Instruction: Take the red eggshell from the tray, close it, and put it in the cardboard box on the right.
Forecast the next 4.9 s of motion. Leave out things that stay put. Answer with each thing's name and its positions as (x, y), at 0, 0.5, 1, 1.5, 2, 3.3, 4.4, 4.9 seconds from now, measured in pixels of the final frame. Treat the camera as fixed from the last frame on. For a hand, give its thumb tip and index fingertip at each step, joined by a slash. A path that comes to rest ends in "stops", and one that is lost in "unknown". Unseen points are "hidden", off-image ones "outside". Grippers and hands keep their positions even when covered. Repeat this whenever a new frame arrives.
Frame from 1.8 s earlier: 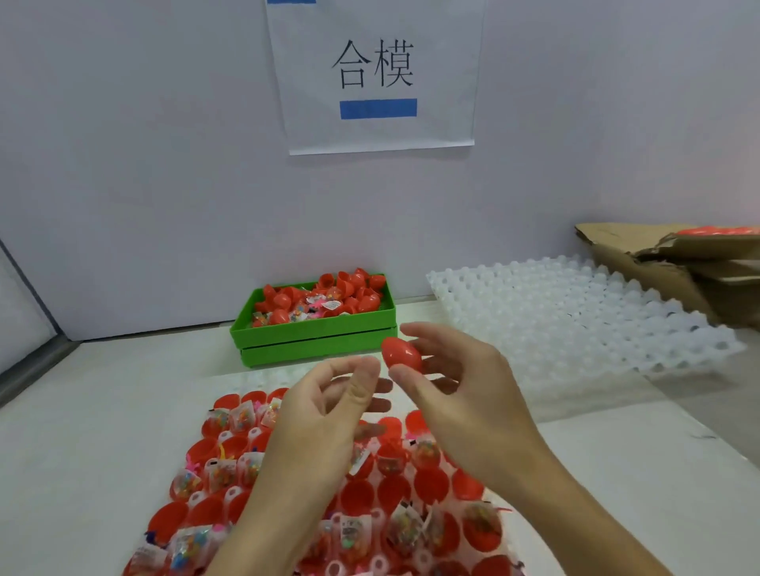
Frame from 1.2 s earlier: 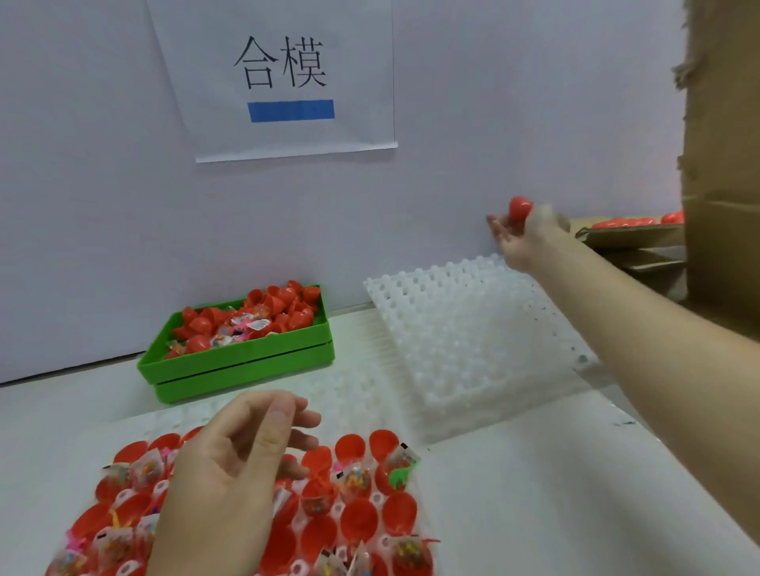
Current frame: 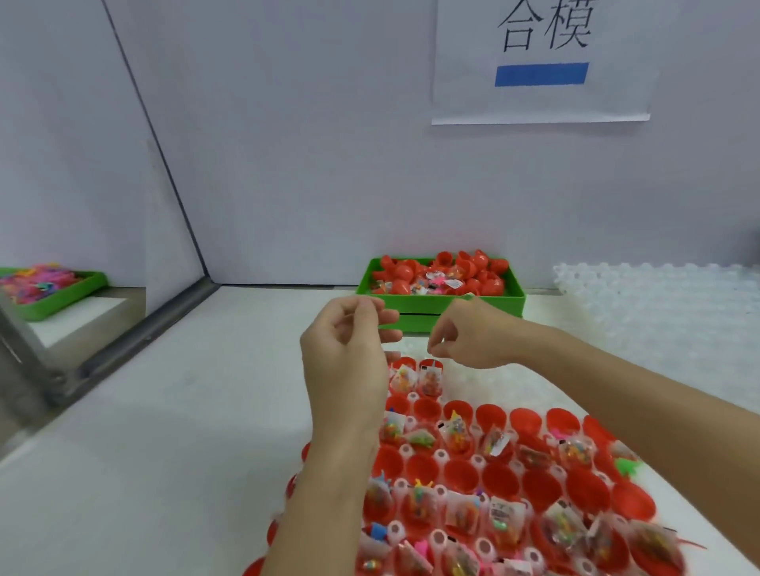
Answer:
red plastic eggshell with toy packet: (430, 378) (443, 360) (511, 364) (554, 388) (572, 383) (585, 382) (604, 377) (606, 378)
left hand: (360, 303)/(386, 304) (387, 319)/(405, 314) (533, 384)/(523, 369) (563, 412)/(576, 389) (555, 390)/(575, 386) (579, 409)/(590, 362) (599, 391)/(608, 359) (583, 378)/(606, 360)
right hand: (432, 343)/(427, 350) (450, 334)/(450, 339) (528, 346)/(538, 364) (578, 384)/(574, 369) (589, 386)/(589, 371) (599, 408)/(595, 358) (613, 409)/(608, 358) (611, 401)/(608, 357)

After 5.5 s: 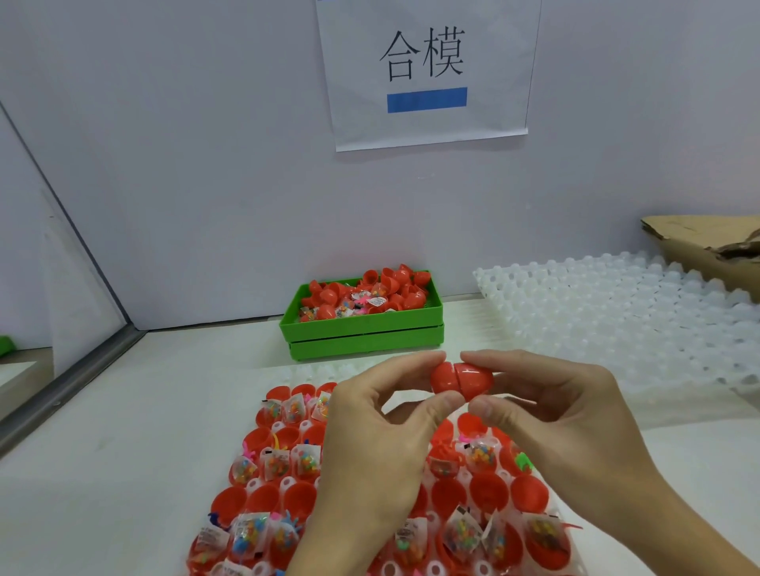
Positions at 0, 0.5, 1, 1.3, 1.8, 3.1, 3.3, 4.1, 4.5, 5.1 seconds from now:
red plastic eggshell with toy packet: (461, 380) (467, 385) (462, 401) (450, 393) (465, 389) (470, 379) (467, 388) (476, 396) (473, 392) (441, 384)
left hand: (464, 399)/(460, 356) (471, 400)/(472, 355) (437, 409)/(472, 377) (447, 406)/(470, 380) (496, 418)/(477, 357) (451, 386)/(466, 354) (464, 389)/(464, 371) (487, 400)/(504, 366) (478, 391)/(495, 365) (472, 399)/(452, 366)
right hand: (471, 410)/(458, 352) (476, 425)/(466, 375) (466, 421)/(457, 384) (457, 402)/(441, 366) (465, 390)/(439, 368) (459, 417)/(455, 352) (460, 413)/(449, 354) (465, 416)/(445, 385) (462, 419)/(452, 365) (466, 416)/(439, 358)

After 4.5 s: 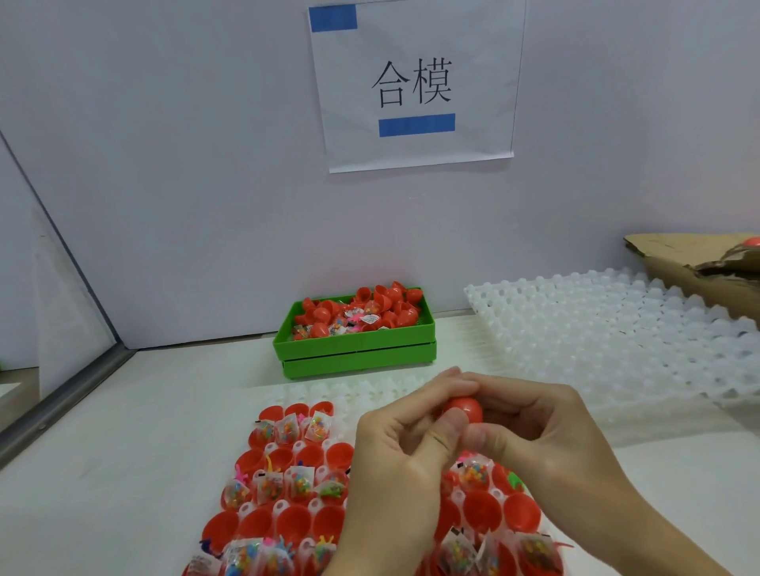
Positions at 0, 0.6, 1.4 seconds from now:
red plastic eggshell with toy packet: (464, 412) (434, 404) (443, 398)
left hand: (469, 411)/(485, 385) (464, 418)/(443, 386) (436, 384)/(464, 393)
right hand: (454, 439)/(443, 385) (458, 435)/(431, 378) (445, 427)/(444, 381)

